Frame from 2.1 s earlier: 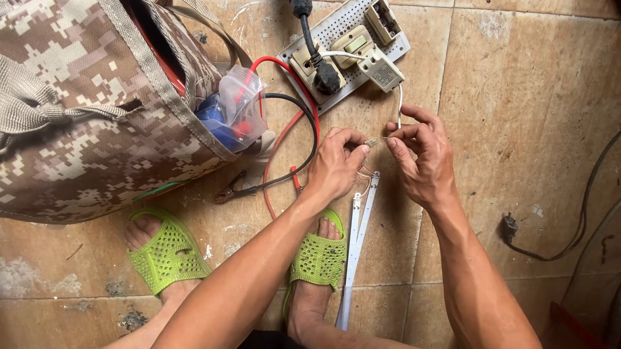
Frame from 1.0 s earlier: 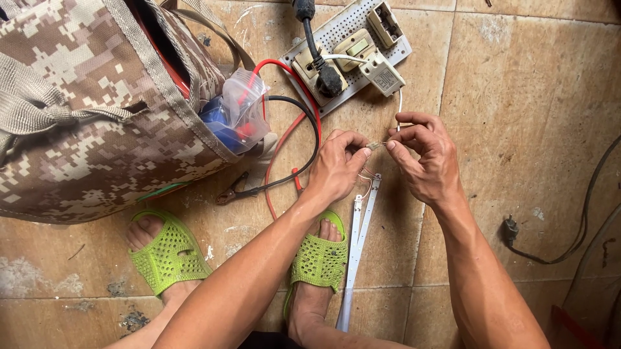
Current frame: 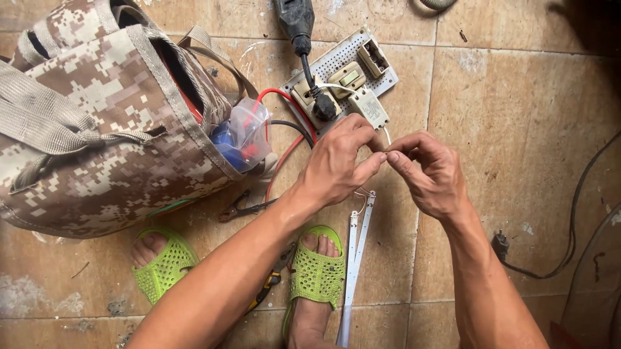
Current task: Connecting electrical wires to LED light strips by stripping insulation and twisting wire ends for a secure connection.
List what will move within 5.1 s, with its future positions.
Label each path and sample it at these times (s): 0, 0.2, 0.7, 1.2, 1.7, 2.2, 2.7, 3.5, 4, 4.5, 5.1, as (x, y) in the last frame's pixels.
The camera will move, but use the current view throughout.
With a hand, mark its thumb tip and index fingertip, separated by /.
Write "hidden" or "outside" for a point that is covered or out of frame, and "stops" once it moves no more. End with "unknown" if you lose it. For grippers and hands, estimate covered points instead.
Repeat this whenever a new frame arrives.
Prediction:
pair of white LED strips with thin leads: (354, 258) (354, 261) (354, 259) (353, 259) (352, 259) (341, 262) (340, 264) (346, 261) stops
left hand: (382, 153)/(378, 152) (378, 153)/(368, 154) (369, 158)/(366, 173) (367, 154)/(369, 154) (362, 169)/(364, 154) (363, 164)/(354, 160) (357, 172)/(355, 156) (360, 159)/(358, 173) (364, 158)/(363, 160) (366, 167)/(364, 161) (349, 158)/(351, 158)
right hand: (389, 154)/(387, 151) (380, 162)/(381, 159) (370, 166)/(372, 165) (373, 164)/(374, 162) (369, 161)/(371, 159) (363, 167)/(365, 164) (370, 159)/(371, 156) (367, 157)/(370, 155) (374, 153)/(374, 153) (382, 162)/(390, 156) (377, 165)/(395, 148)

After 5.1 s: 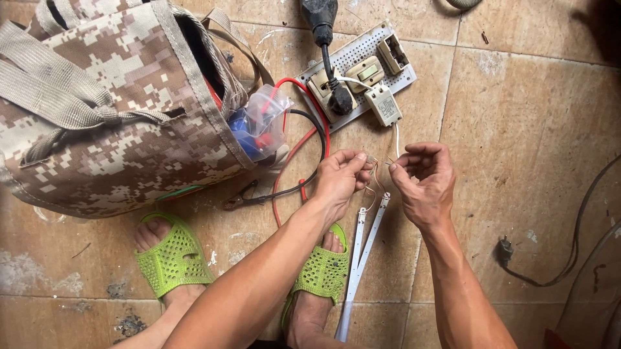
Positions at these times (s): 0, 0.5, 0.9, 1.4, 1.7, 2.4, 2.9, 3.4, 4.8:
left hand: (362, 155)/(363, 154) (365, 154)/(364, 155) (365, 154)/(365, 155) (366, 155)/(365, 156) (367, 155)/(366, 156) (370, 156)/(369, 156) (372, 155)/(372, 156) (371, 155)/(371, 157) (387, 164)/(375, 145)
right hand: (392, 163)/(411, 147) (391, 162)/(410, 145) (390, 163)/(410, 146) (391, 166)/(409, 149) (389, 167)/(407, 150) (385, 166)/(403, 153) (391, 163)/(409, 154) (386, 165)/(407, 156) (389, 165)/(393, 159)

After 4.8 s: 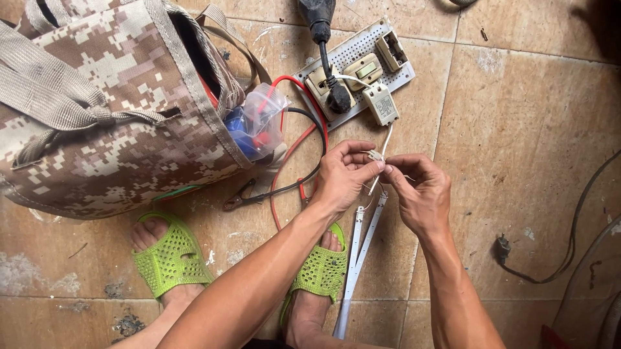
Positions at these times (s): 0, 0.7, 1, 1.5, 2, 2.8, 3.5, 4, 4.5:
left hand: (384, 164)/(371, 145) (380, 164)/(371, 144) (379, 165)/(371, 143) (382, 165)/(372, 142) (378, 166)/(372, 144) (378, 164)/(374, 142) (365, 156)/(368, 147) stops
right hand: (386, 166)/(390, 160) (387, 167)/(390, 162) (387, 169)/(388, 162) (388, 167)/(389, 160) (386, 165)/(392, 156) (384, 164)/(395, 160) (371, 168)/(390, 153) stops

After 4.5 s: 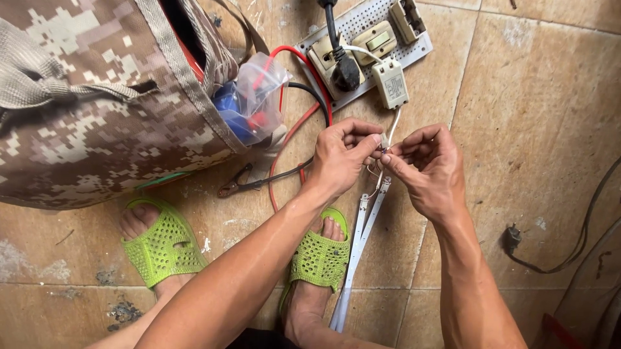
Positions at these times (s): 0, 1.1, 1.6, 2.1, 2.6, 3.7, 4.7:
left hand: (375, 139)/(379, 129) (341, 157)/(343, 152) (325, 149)/(326, 139) (327, 128)/(299, 71) (330, 124)/(307, 66) (321, 127)/(309, 60) (314, 122)/(305, 56)
right hand: (382, 158)/(408, 141) (363, 44)/(360, 37) (346, 49)/(366, 56) (344, 50)/(356, 51) (341, 46)/(352, 50) (343, 43)/(354, 41) (342, 48)/(351, 48)

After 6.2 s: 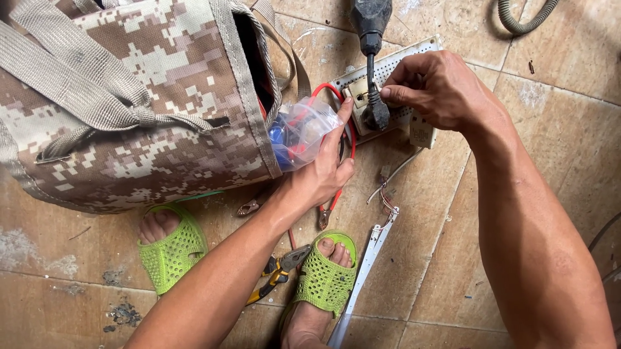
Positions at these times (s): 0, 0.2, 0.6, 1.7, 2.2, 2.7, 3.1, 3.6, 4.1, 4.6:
left hand: (342, 163)/(351, 100) (341, 162)/(350, 100) (341, 161)/(350, 99) (377, 187)/(404, 162) (382, 184)/(391, 177) (384, 195)/(385, 169) (385, 190)/(380, 167) (385, 189)/(379, 168) (387, 188)/(380, 172) (383, 186)/(378, 173)
right hand: (382, 96)/(389, 96) (382, 95)/(391, 95) (381, 96)/(386, 94) (406, 191)/(418, 183) (389, 192)/(392, 189) (405, 197)/(406, 196) (404, 195)/(406, 196) (406, 193)/(408, 196) (405, 193)/(409, 196) (428, 161)/(436, 152)

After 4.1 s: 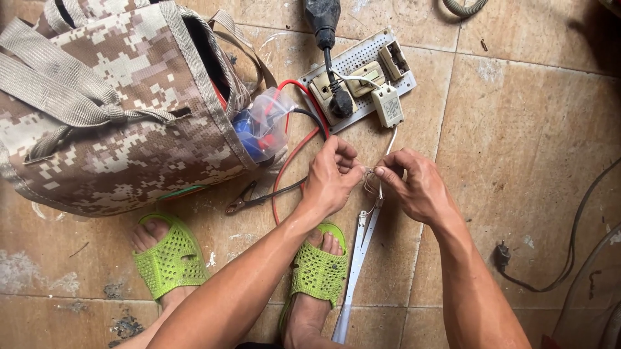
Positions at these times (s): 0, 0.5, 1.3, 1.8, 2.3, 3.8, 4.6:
white LED driver box with white wires: (388, 107) (388, 104) (381, 107) (379, 108) (379, 96) (373, 95) (369, 95)
pair of white LED strips with thin leads: (357, 260) (355, 258) (349, 251) (347, 249) (345, 247) (340, 245) (340, 245)
left hand: (360, 169)/(352, 156) (357, 169)/(352, 158) (352, 166)/(350, 156) (351, 165)/(348, 156) (349, 162)/(345, 148) (343, 164)/(313, 112) (340, 163)/(308, 111)
right hand: (377, 171)/(382, 174) (390, 136)/(397, 128) (334, 75)/(336, 68) (335, 76)/(342, 74) (334, 77)/(339, 69) (330, 74)/(331, 74) (327, 74)/(336, 54)

